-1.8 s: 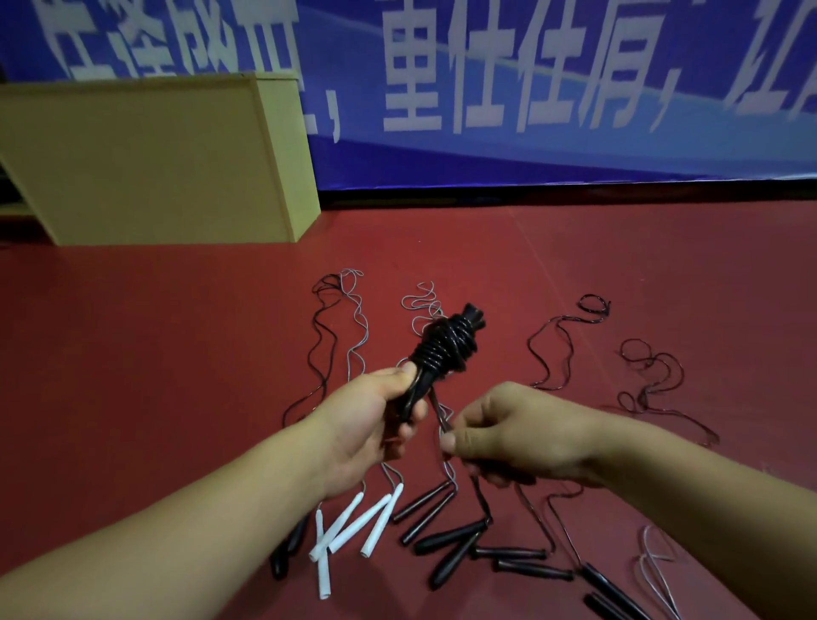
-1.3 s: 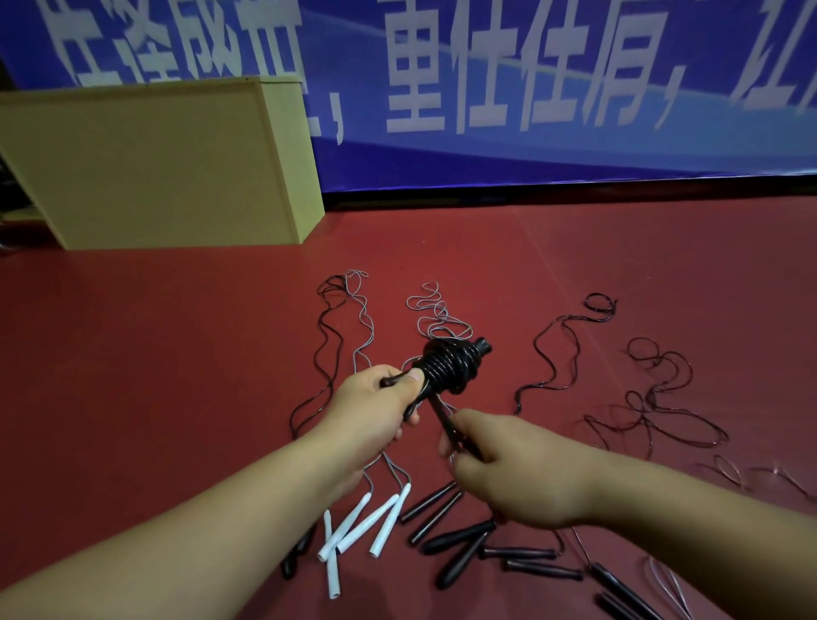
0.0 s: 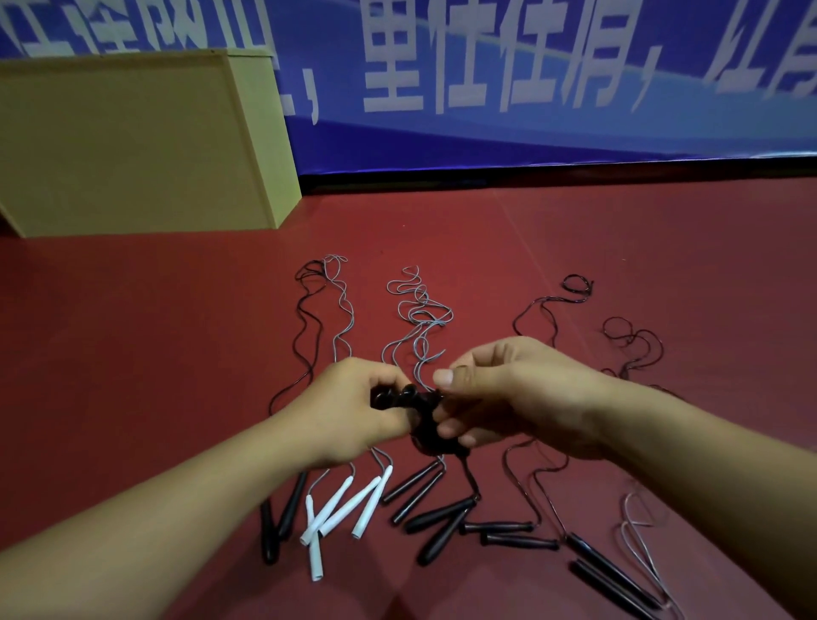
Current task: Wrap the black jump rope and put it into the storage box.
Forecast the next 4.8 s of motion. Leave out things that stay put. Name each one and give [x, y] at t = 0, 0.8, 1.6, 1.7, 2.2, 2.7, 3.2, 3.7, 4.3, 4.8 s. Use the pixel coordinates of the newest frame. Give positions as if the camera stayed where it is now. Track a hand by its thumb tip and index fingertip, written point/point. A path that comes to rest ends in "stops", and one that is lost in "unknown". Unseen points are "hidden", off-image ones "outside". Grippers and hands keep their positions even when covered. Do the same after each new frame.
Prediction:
black jump rope: [429, 422] [435, 417] [394, 384] [388, 384] [378, 386] [403, 361] [415, 358] [417, 361] [398, 374] [365, 348]
left hand: [418, 415]/[417, 410] [403, 370]/[416, 351] [406, 296]/[413, 335] [385, 294]/[400, 338] [382, 291]/[388, 338] [424, 351]/[425, 364] [438, 358]/[438, 366] [444, 365]/[437, 366] [433, 354]/[427, 379] [397, 346]/[377, 353]
right hand: [429, 382]/[439, 402] [441, 325]/[462, 372] [421, 334]/[404, 364] [417, 333]/[399, 362] [418, 322]/[413, 360] [435, 319]/[428, 361] [435, 324]/[430, 346] [445, 301]/[450, 339] [433, 328]/[430, 350] [410, 284]/[414, 324]

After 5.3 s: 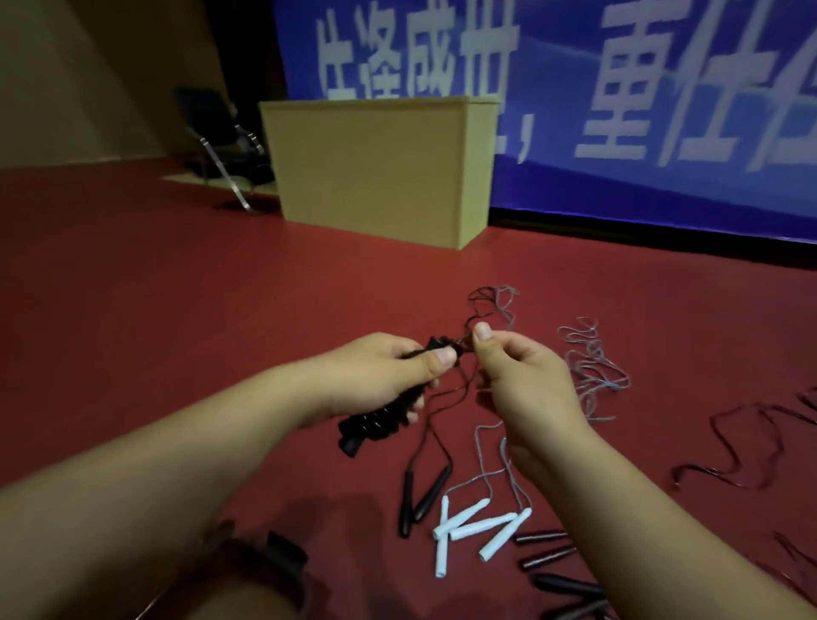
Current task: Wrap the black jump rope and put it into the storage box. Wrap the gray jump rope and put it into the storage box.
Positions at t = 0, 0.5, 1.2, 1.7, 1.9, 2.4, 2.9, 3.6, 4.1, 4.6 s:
black jump rope: [393, 407] [218, 613] outside hidden hidden hidden hidden hidden hidden hidden
gray jump rope with black handles: outside outside outside outside outside outside outside [794, 589] [593, 354] [566, 351]
left hand: [456, 352]/[434, 387] [219, 530]/[243, 565] [252, 615]/outside [390, 488]/[382, 482] [518, 460]/[493, 464] outside outside [780, 596]/[780, 591] [626, 352]/[633, 391] [589, 350]/[600, 359]
right hand: [473, 322]/[463, 349] [249, 527]/[242, 557] [268, 581]/[255, 605] [419, 485]/[424, 513] [571, 493]/[602, 527] outside outside outside [646, 384]/[631, 398] [621, 417]/[591, 442]

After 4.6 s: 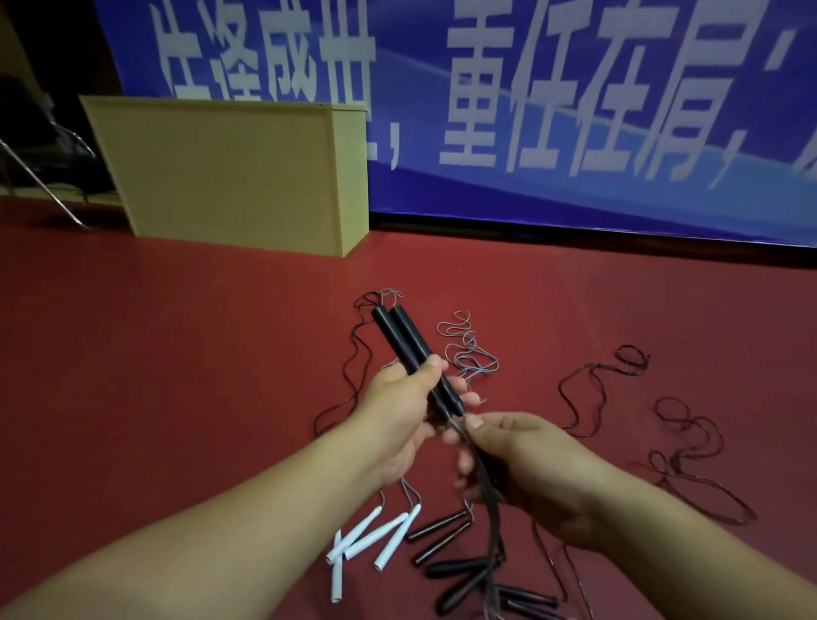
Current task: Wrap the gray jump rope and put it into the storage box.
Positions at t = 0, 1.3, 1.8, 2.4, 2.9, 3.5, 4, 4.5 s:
gray jump rope with black handles: [419, 360] [445, 447] [454, 463] [445, 416] [400, 378] [428, 463] [460, 503] [519, 484]
left hand: [437, 358]/[447, 365] [443, 464]/[447, 475] [464, 449]/[462, 508] [461, 426]/[456, 450] [405, 392]/[405, 402] [418, 484]/[408, 482] [454, 520]/[436, 521] [517, 506]/[494, 514]
right hand: [463, 418]/[440, 445] [554, 374]/[567, 406] [567, 377]/[579, 409] [526, 441]/[527, 473] [506, 442]/[513, 471] [507, 414]/[505, 431] [507, 405]/[498, 417] [518, 437]/[518, 446]

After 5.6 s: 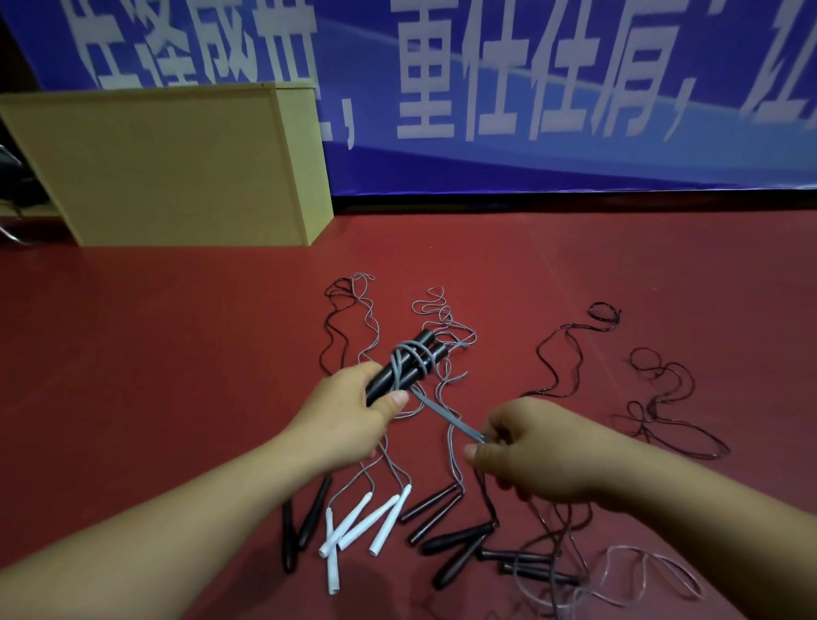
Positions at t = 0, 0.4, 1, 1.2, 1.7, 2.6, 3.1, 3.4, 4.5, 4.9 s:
gray jump rope with black handles: [403, 368] [419, 430] [488, 487] [501, 470] [431, 365] [438, 443] [477, 489] [500, 483] [398, 364] [420, 414]
left hand: [400, 391]/[393, 400] [412, 452]/[399, 446] [468, 510]/[453, 499] [478, 504]/[469, 500] [435, 387]/[440, 397] [431, 466]/[421, 463] [465, 513]/[452, 505] [484, 509]/[481, 513] [391, 391]/[396, 394] [404, 437]/[404, 430]
right hand: [460, 439]/[493, 458] [470, 405]/[485, 424] [502, 407]/[517, 409] [493, 403]/[508, 406] [470, 408]/[456, 419] [471, 409]/[470, 420] [472, 424]/[487, 424] [484, 414]/[493, 412] [462, 433]/[468, 447] [452, 437]/[460, 448]

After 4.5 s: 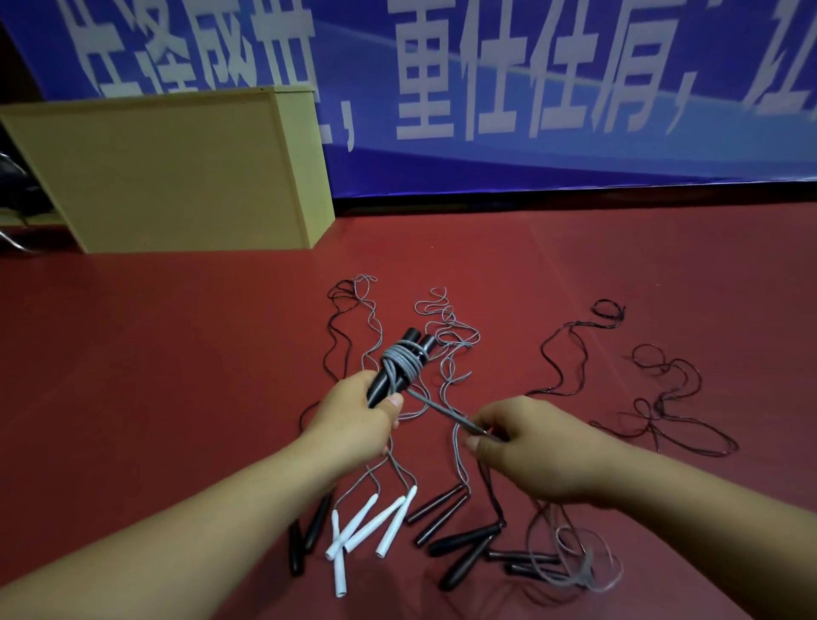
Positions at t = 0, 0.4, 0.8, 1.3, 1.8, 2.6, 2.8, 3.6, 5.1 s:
gray jump rope with black handles: [400, 366] [423, 415] [447, 447] [483, 490] [465, 373] [409, 371] [423, 387] [512, 473] [427, 385]
left hand: [393, 392]/[398, 396] [408, 439]/[407, 432] [427, 466]/[427, 458] [455, 508]/[458, 506] [456, 413]/[472, 404] [403, 393]/[399, 411] [415, 406]/[406, 416] [485, 497]/[464, 492] [418, 408]/[405, 423]
right hand: [465, 434]/[472, 448] [455, 438]/[464, 449] [461, 419]/[457, 423] [489, 425]/[490, 410] [477, 403]/[469, 432] [467, 417]/[472, 438] [460, 427]/[475, 440] [487, 418]/[502, 417] [456, 445]/[485, 480]

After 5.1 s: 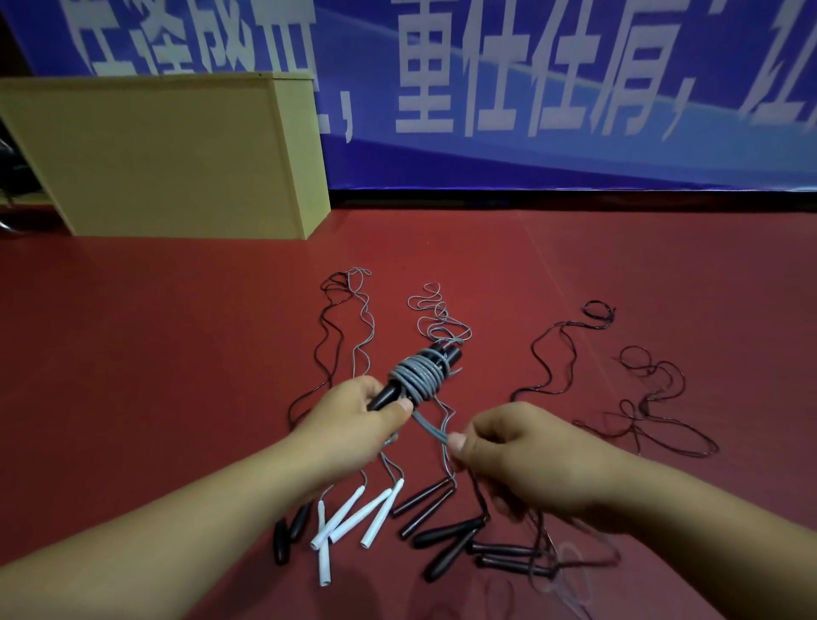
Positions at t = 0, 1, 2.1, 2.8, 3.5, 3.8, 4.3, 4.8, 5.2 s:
gray jump rope with black handles: [416, 377] [469, 488] [424, 357] [416, 410] [479, 475] [502, 449] [440, 358] [433, 374] [436, 399]
left hand: [406, 400]/[393, 414] [436, 492]/[440, 486] [407, 385]/[404, 388] [400, 419]/[375, 425] [443, 463]/[451, 460] [453, 439]/[446, 448] [422, 375]/[408, 394] [408, 382]/[399, 397] [413, 400]/[393, 402]
right hand: [443, 437]/[470, 472] [486, 420]/[501, 433] [460, 427]/[472, 453] [444, 415]/[456, 433] [471, 411]/[485, 401] [482, 401]/[485, 405] [434, 429]/[439, 436] [441, 446]/[459, 460] [443, 437]/[464, 451]

